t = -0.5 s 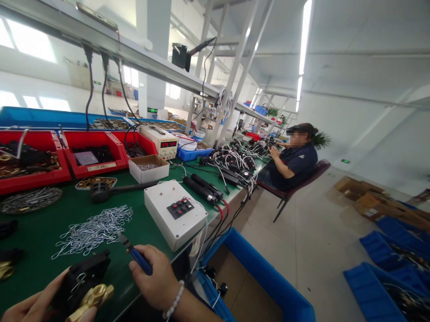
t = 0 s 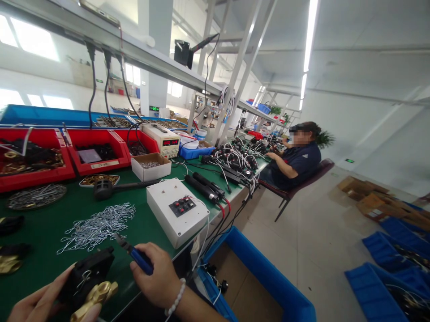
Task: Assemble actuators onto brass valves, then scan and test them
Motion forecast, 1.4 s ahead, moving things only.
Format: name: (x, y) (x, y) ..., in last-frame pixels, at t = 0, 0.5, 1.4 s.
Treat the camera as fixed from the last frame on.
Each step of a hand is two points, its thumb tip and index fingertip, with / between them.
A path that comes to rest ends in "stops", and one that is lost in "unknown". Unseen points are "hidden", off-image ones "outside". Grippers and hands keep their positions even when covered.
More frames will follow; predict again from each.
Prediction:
blue-handled pliers: (136, 256) (150, 246) (125, 258)
right hand: (128, 268)/(129, 251) (133, 257)/(132, 247) (140, 250)/(129, 247)

